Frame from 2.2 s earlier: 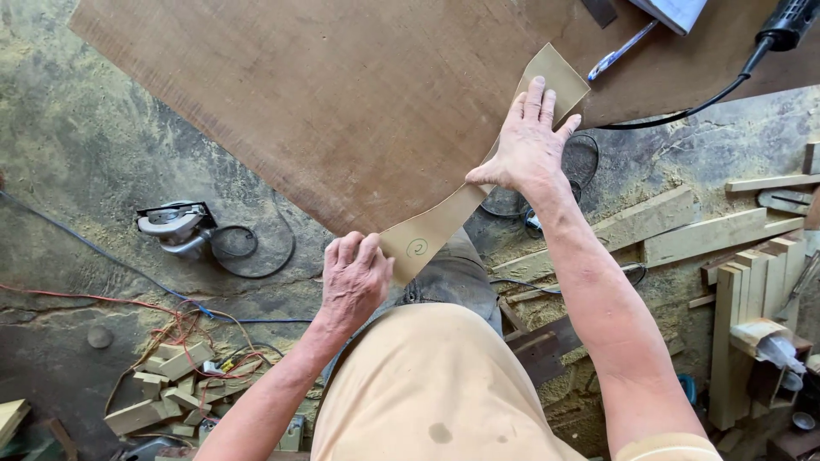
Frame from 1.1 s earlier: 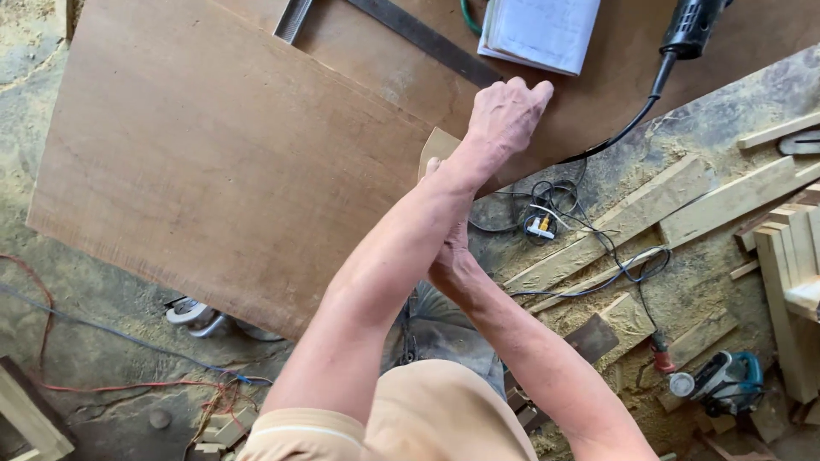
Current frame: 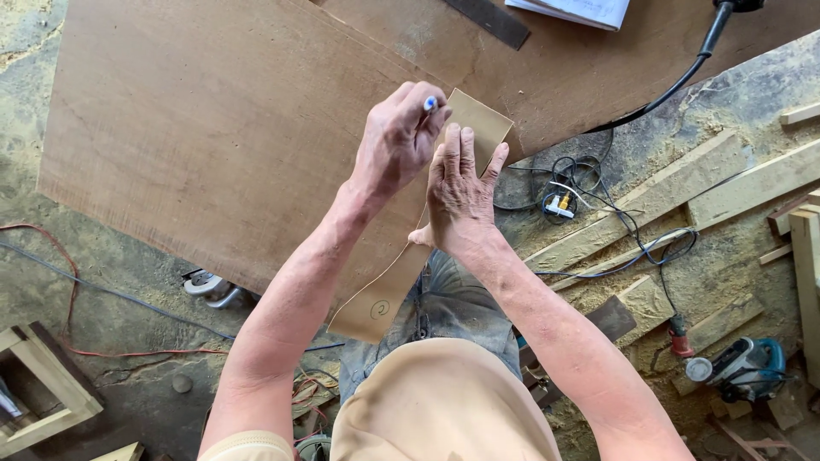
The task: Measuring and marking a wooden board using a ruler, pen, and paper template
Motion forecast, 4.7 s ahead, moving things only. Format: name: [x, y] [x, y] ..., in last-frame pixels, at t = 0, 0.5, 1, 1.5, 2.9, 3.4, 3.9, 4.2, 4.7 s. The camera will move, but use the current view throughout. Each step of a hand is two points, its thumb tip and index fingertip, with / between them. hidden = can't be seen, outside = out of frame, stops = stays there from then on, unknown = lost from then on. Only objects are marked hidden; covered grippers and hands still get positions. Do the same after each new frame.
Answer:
curved tan paper template: [418, 254] [418, 253] [416, 251] [416, 251] [421, 246] [428, 216] [428, 229] stops
blue and white pen: [429, 106] [430, 110] [440, 94] [424, 181] [365, 244] [370, 272] [368, 276] stops
left hand: [443, 108]/[438, 115] [449, 106]/[442, 114] [453, 103]/[446, 108] [433, 176]/[436, 176] [381, 236]/[384, 233] [396, 264]/[401, 252] [395, 272]/[394, 254] [395, 271]/[393, 256] [380, 271]/[390, 259]
right hand: [414, 244]/[444, 139] [415, 244]/[444, 143] [417, 243]/[445, 146] [420, 236]/[443, 147] [412, 241]/[450, 139] [415, 241]/[448, 139] [434, 205]/[448, 143] [433, 203]/[442, 181] [409, 257]/[441, 170]

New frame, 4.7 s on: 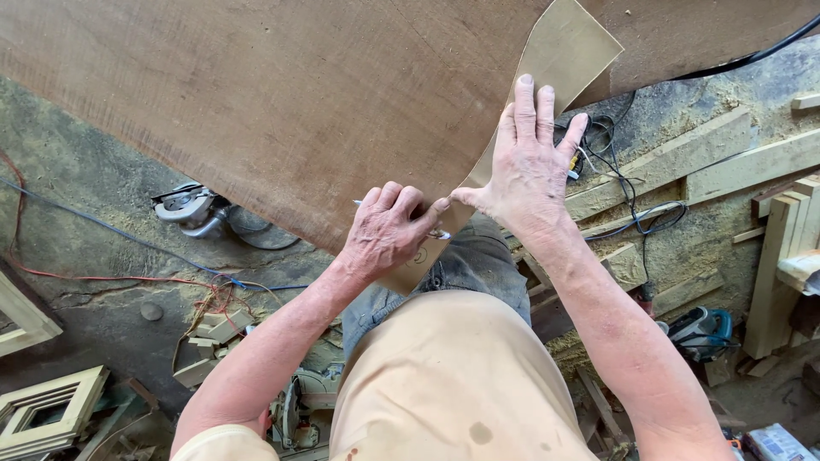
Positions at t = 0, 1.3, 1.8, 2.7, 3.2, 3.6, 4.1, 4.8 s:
curved tan paper template: [484, 169] [488, 159] [495, 144] [516, 105] [509, 106] [489, 154] [480, 174] [480, 171]
blue and white pen: [407, 220] [460, 195] [463, 157] [476, 151] [477, 147] [451, 192] [363, 271] [352, 271]
left hand: [428, 213]/[443, 201] [451, 201]/[463, 196] [469, 161]/[464, 161] [462, 159]/[490, 147] [469, 159]/[485, 146] [452, 197]/[460, 189] [361, 262]/[351, 269] [369, 269]/[355, 290]
right hand: [455, 201]/[514, 100] [480, 188]/[516, 98] [455, 195]/[513, 98] [457, 191]/[513, 106] [459, 186]/[515, 101] [465, 187]/[509, 104] [444, 205]/[518, 97] [441, 205]/[514, 96]

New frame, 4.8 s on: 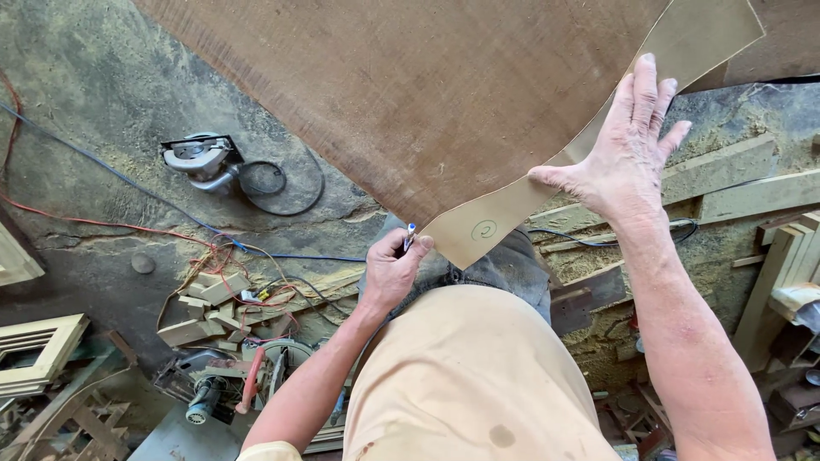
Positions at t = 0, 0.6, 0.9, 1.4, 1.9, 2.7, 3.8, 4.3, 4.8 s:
curved tan paper template: [579, 146] [581, 144] [581, 145] [582, 144] [576, 148] [576, 155] [571, 163] stops
blue and white pen: [409, 238] [405, 234] [404, 232] [400, 231] [419, 249] [407, 247] [540, 176] [507, 209] [556, 181]
left hand: [428, 239]/[410, 258] [425, 236]/[410, 253] [427, 233]/[401, 254] [428, 234]/[413, 245] [427, 236]/[438, 226] [410, 248]/[437, 224] [538, 189]/[557, 177] [522, 212]/[523, 203] [552, 196]/[542, 185]
right hand: [529, 178]/[640, 67] [529, 180]/[640, 69] [529, 179]/[641, 68] [529, 180]/[643, 66] [529, 183]/[613, 104] [471, 213]/[510, 192] [451, 226]/[502, 200] [459, 225]/[488, 210] [451, 226]/[495, 197]

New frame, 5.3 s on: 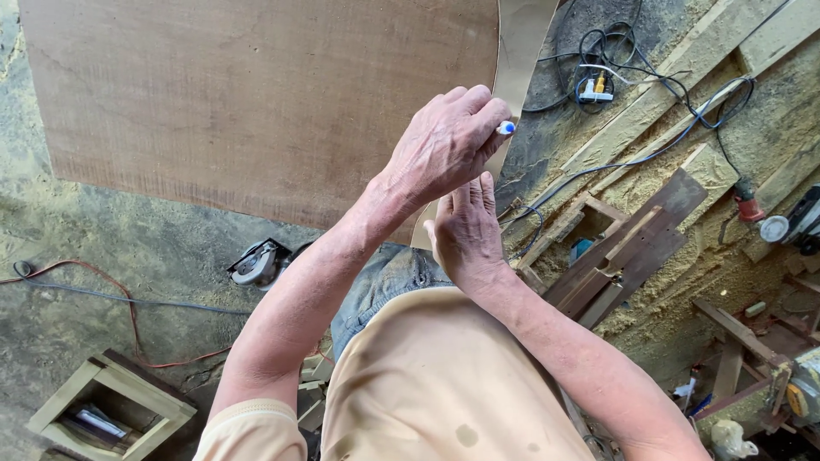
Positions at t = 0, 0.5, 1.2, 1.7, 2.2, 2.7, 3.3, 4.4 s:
curved tan paper template: [511, 92] [505, 113] [507, 115] [505, 114] [504, 116] [505, 115] [501, 115] outside
blue and white pen: [505, 128] [453, 193] [401, 254] [492, 145] [406, 241] [409, 256] [479, 161] [298, 221]
left hand: [511, 129]/[497, 125] [464, 192]/[464, 181] [411, 255]/[412, 248] [494, 155]/[485, 151] [416, 248]/[423, 239] [417, 250]/[420, 246] [492, 156]/[493, 147] [306, 212]/[318, 217]
right hand: [425, 227]/[450, 185] [437, 220]/[444, 189] [430, 217]/[443, 205] [431, 223]/[441, 191] [431, 220]/[443, 205] [431, 221]/[443, 204] [431, 224]/[436, 193] outside

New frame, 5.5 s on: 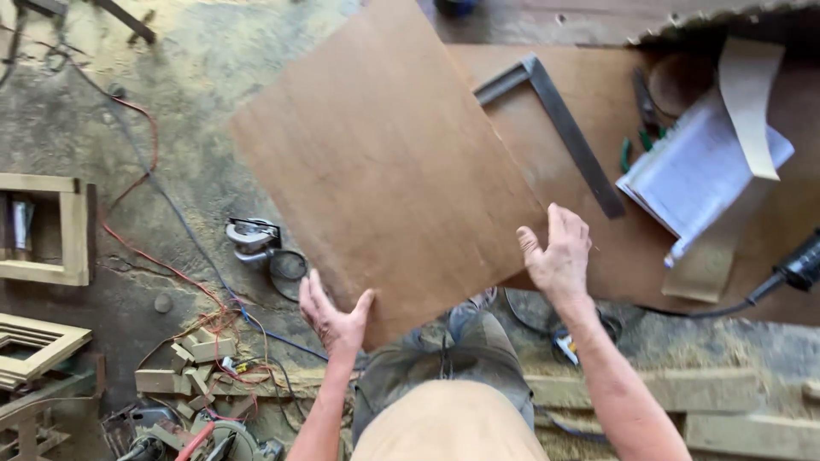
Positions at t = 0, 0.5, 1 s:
brown plywood board: [388, 173] [258, 226] [131, 100]
left hand: [370, 297]/[313, 270] [202, 301]/[206, 282] [24, 264]/[42, 259]

